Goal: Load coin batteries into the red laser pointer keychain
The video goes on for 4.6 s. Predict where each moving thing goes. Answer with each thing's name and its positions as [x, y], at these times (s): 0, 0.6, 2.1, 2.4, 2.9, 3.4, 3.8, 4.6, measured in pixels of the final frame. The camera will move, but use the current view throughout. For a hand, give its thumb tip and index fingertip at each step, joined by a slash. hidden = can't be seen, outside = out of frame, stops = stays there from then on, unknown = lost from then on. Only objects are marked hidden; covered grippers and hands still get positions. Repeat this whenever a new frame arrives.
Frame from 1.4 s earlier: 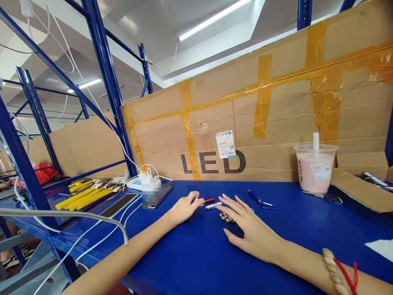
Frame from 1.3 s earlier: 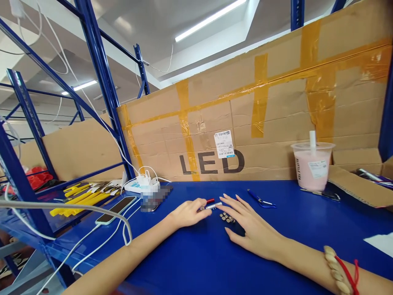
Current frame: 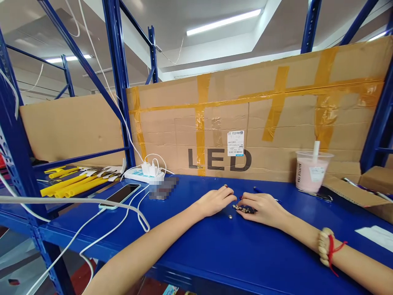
left hand: [228, 199]/[233, 200] [224, 190]/[230, 187] [236, 200]/[238, 195] [237, 202]/[239, 195] [235, 198]/[234, 194] [237, 204]/[231, 202] [237, 204]/[230, 202] [238, 206]/[227, 205]
right hand: [238, 207]/[239, 209] [234, 230]/[227, 217] [235, 215]/[232, 216] [236, 215]/[233, 212] [237, 212]/[232, 210] [237, 211]/[237, 213] [237, 212]/[240, 211] [239, 201]/[234, 204]

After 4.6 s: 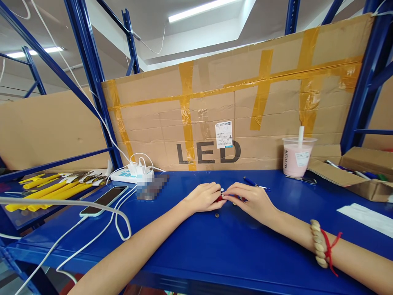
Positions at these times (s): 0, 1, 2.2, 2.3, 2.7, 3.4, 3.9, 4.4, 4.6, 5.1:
red laser pointer barrel: [219, 198] [219, 199] [217, 196] [217, 196] [215, 194] [218, 199] [218, 199] [212, 190] [214, 193] [217, 198]
silver coin battery: [217, 215] [217, 215] hidden hidden [223, 208] [222, 198] hidden hidden hidden hidden
left hand: [226, 200]/[217, 198] [226, 199]/[217, 198] [224, 195]/[214, 197] [224, 195]/[214, 197] [222, 194]/[213, 198] [224, 200]/[216, 200] [223, 200]/[216, 200] [217, 186]/[209, 195] [220, 191]/[211, 197] [223, 198]/[214, 200]
right hand: [226, 195]/[222, 197] [225, 198]/[223, 201] [223, 215]/[219, 215] [224, 214]/[221, 214] [224, 208]/[222, 211] [226, 198]/[223, 199] [226, 199]/[222, 199] [223, 206]/[217, 197] [222, 216]/[215, 202] [224, 210]/[218, 201]

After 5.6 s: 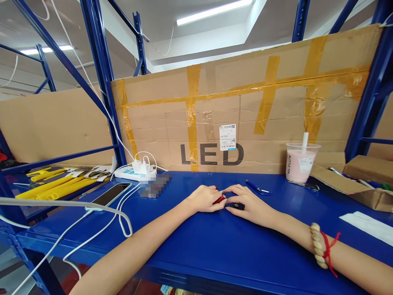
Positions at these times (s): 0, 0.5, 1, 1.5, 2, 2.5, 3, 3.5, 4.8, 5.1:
right hand: [226, 208]/[222, 208] [227, 209]/[225, 210] [229, 195]/[227, 196] [233, 186]/[231, 192] [235, 194]/[237, 196] [235, 195]/[238, 201] [235, 193]/[238, 200] [236, 193]/[239, 201] [240, 193]/[236, 194] [240, 194]/[236, 195]

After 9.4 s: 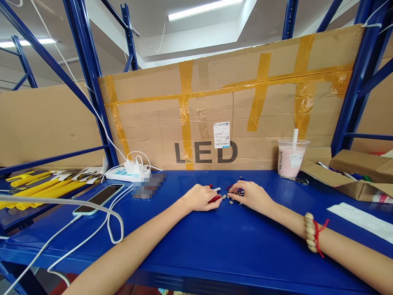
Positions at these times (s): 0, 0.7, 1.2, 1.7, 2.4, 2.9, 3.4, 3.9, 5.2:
right hand: [229, 193]/[229, 195] [226, 192]/[230, 195] [225, 193]/[235, 204] [225, 195]/[231, 202] [225, 196]/[231, 202] [226, 195]/[231, 200] [229, 197]/[229, 199] stops

